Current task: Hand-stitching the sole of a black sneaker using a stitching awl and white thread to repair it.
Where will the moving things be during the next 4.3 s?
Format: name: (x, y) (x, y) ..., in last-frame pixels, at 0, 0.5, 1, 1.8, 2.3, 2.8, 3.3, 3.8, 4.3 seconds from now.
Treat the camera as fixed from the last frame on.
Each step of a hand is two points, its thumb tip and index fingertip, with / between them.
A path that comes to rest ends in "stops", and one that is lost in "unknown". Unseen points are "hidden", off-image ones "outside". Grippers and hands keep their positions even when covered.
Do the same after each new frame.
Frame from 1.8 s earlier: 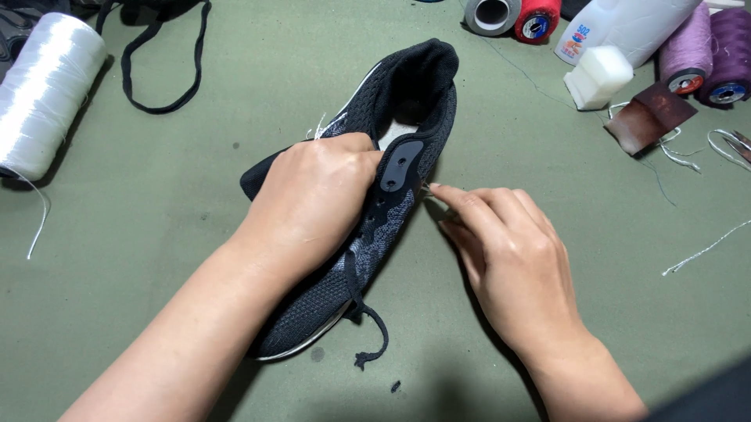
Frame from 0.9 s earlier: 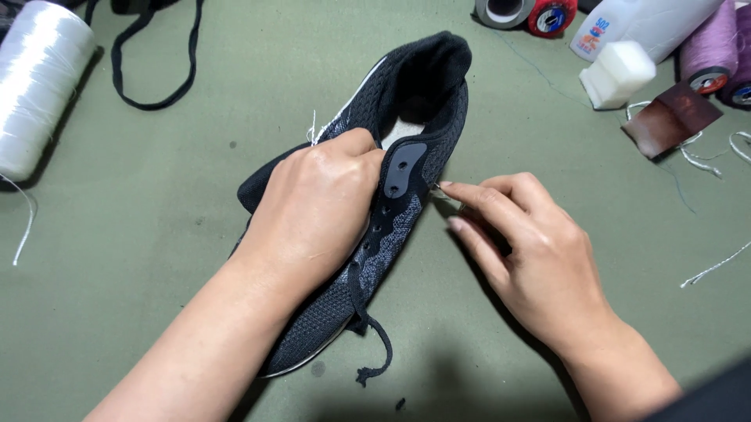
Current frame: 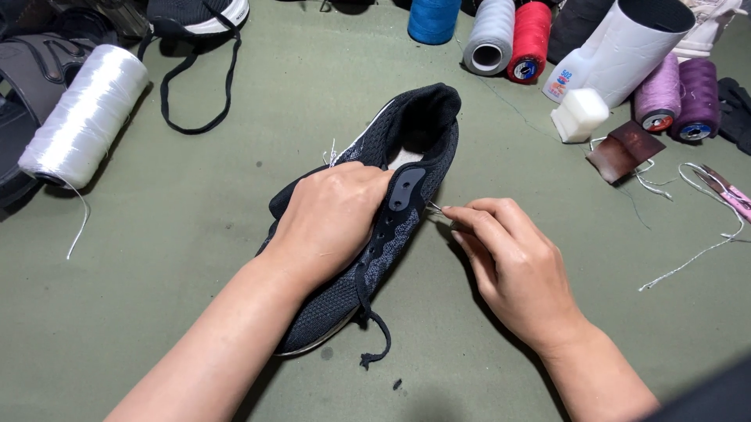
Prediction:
black sneaker with white sole: (378, 229) (382, 229) (385, 225) (380, 227) (382, 227) (386, 229) (386, 230) (397, 245) (407, 258)
left hand: (370, 205)/(378, 205) (379, 203)/(387, 197) (369, 198)/(375, 199) (368, 193)/(381, 189) (370, 193)/(379, 193) (368, 195)/(379, 196) (388, 196)/(378, 202) (391, 216)/(395, 219) (417, 236)/(416, 238)
right hand: (460, 232)/(449, 215) (468, 229)/(447, 205) (451, 236)/(437, 205) (447, 227)/(436, 203) (453, 221)/(425, 144) (438, 214)/(446, 191) (437, 215)/(443, 191) (456, 241)/(451, 210) (470, 261)/(459, 250)

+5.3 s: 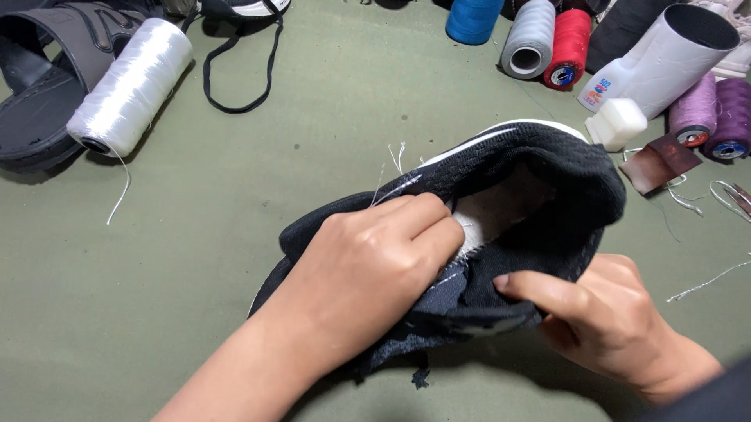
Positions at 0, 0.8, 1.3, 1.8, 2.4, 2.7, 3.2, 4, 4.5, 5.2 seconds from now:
black sneaker with white sole: (452, 275) (444, 293) (444, 298) (435, 294) (429, 247) (436, 227) (448, 222) (433, 183) (429, 181) (436, 184)
stitching awl with wooden handle: hidden hidden hidden hidden (512, 246) (511, 251) (503, 242) (492, 225) (494, 225) (499, 238)
left hand: (414, 236)/(425, 259) (448, 256)/(435, 266) (448, 272)/(428, 282) (435, 275)/(414, 281) (449, 196)/(422, 224) (499, 240)/(427, 240) (455, 243)/(439, 228) (442, 227)/(421, 223) (441, 227)/(419, 221) (438, 229)/(425, 225)
right hand: (541, 289)/(508, 284) (540, 301)/(497, 289) (535, 312)/(499, 283) (514, 296)/(497, 266) (496, 233)/(515, 181) (487, 239)/(531, 202) (491, 234)/(503, 218) (490, 234)/(496, 210) (500, 241)/(489, 223) (507, 254)/(487, 228)

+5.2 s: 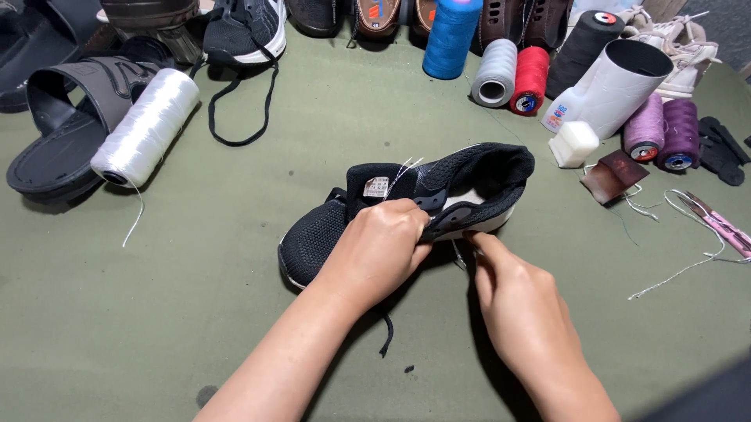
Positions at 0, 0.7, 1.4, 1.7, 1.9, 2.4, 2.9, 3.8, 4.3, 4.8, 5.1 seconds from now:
black sneaker with white sole: (417, 205) (422, 210) (426, 213) (427, 211) (428, 212) (429, 215) (427, 221) stops
stitching awl with wooden handle: (474, 251) (482, 265) (485, 272) (492, 269) (496, 267) (491, 268) (488, 271) (528, 283) (499, 273) (495, 269) (494, 267)
left hand: (421, 245)/(408, 242) (439, 256)/(423, 244) (434, 254)/(423, 245) (431, 251)/(424, 248) (431, 252)/(423, 248) (434, 252)/(429, 240) (453, 253)/(447, 237) (440, 241)/(426, 246) (444, 245)/(430, 249) stops
right hand: (481, 265)/(464, 243) (483, 264)/(465, 254) (482, 273)/(471, 270) (492, 274)/(477, 260) (492, 274)/(479, 268) (491, 273)/(477, 264) (487, 271)/(471, 272) (530, 285)/(510, 276) (501, 277)/(482, 265) (497, 273)/(479, 263) (495, 272)/(479, 266)

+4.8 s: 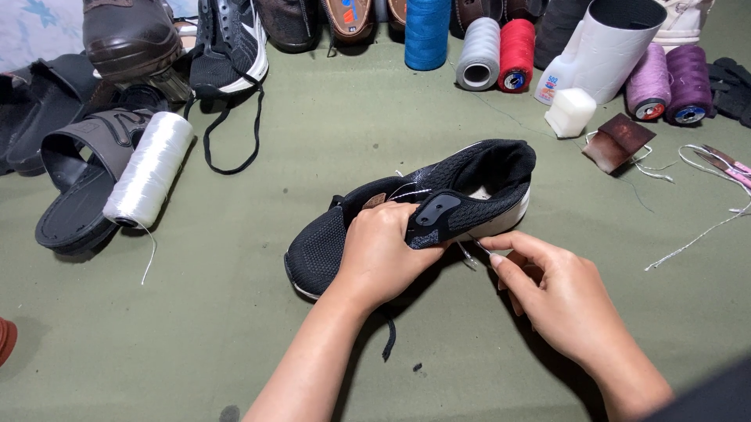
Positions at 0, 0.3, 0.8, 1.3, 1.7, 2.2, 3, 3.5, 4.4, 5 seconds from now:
black sneaker with white sole: (415, 218) (416, 219) (417, 218) (417, 218) (416, 218) (417, 218) (419, 219) (415, 219) (354, 213) (342, 224)
stitching awl with wooden handle: (494, 257) (492, 255) (494, 253) (497, 253) (496, 250) (492, 249) (510, 246) (545, 280) (503, 251) (458, 210)
left hand: (441, 238)/(427, 243) (441, 240)/(427, 243) (440, 243)/(429, 241) (440, 244)/(432, 238) (439, 245)/(434, 236) (440, 245)/(434, 237) (440, 247)/(432, 237) (438, 244)/(436, 224) (369, 219)/(364, 178) (383, 213)/(376, 193)
right hand: (495, 260)/(477, 253) (494, 260)/(478, 255) (494, 256)/(477, 258) (498, 257)/(478, 254) (496, 255)/(480, 255) (492, 254)/(471, 256) (510, 252)/(488, 249) (526, 282)/(518, 231) (491, 267)/(473, 237) (472, 225)/(446, 213)

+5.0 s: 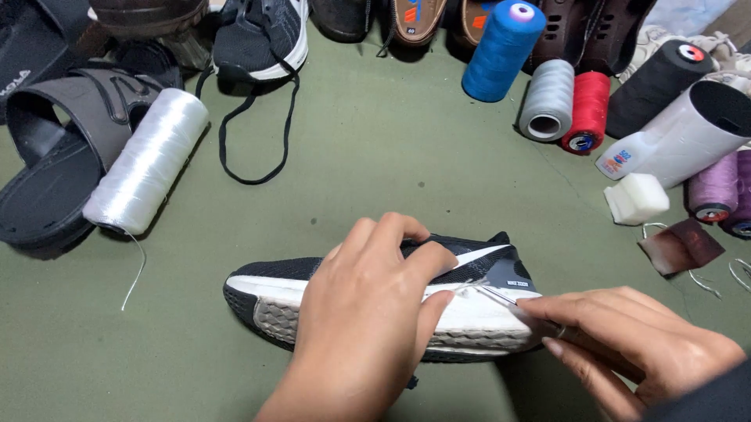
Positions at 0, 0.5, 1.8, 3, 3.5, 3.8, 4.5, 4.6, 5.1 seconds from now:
stitching awl with wooden handle: (537, 316) (524, 319) (512, 315) (511, 321) (509, 324) (507, 321) (502, 314) (502, 315) (522, 321)
left hand: (445, 294)/(440, 268) (444, 304)/(444, 281) (448, 301)/(445, 280) (446, 291)/(436, 280) (451, 282)/(440, 286) (459, 278)/(448, 287) (449, 270)/(447, 275) (458, 278)/(448, 280) (450, 271)/(451, 282)
right hand: (553, 341)/(521, 315) (550, 346)/(521, 318) (538, 335)/(512, 319) (528, 343)/(505, 319) (529, 354)/(505, 321) (532, 352)/(502, 318) (538, 350)/(497, 313) (539, 347)/(497, 311) (532, 346)/(511, 311)

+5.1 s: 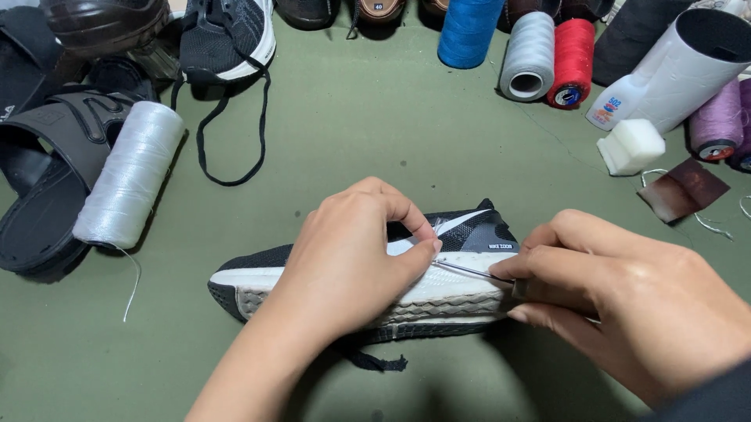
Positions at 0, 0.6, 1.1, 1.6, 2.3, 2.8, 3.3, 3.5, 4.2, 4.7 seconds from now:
black sneaker with white sole: (385, 277) (384, 276) (383, 276) (384, 276) (387, 276) (386, 274) (396, 307) (381, 323) (380, 335) (383, 344)
stitching awl with wooden handle: (507, 284) (500, 289) (503, 306) (515, 310) (615, 291) (648, 288) stops
left hand: (426, 243)/(430, 254) (420, 248)/(428, 260) (429, 258)/(433, 269) (430, 265)/(434, 272) (435, 257)/(438, 255) (412, 269)/(390, 210) (440, 215)/(412, 260) (423, 232)/(442, 260) (435, 258)/(468, 266) (409, 332)/(448, 312)
right hand: (523, 309)/(498, 275) (515, 313)/(500, 275) (521, 318)/(507, 295) (536, 329)/(521, 301) (600, 289)/(617, 257) (477, 286)/(468, 267) (481, 335)/(480, 307) (477, 346)/(484, 326) (472, 358)/(484, 342) (468, 370)/(476, 353)

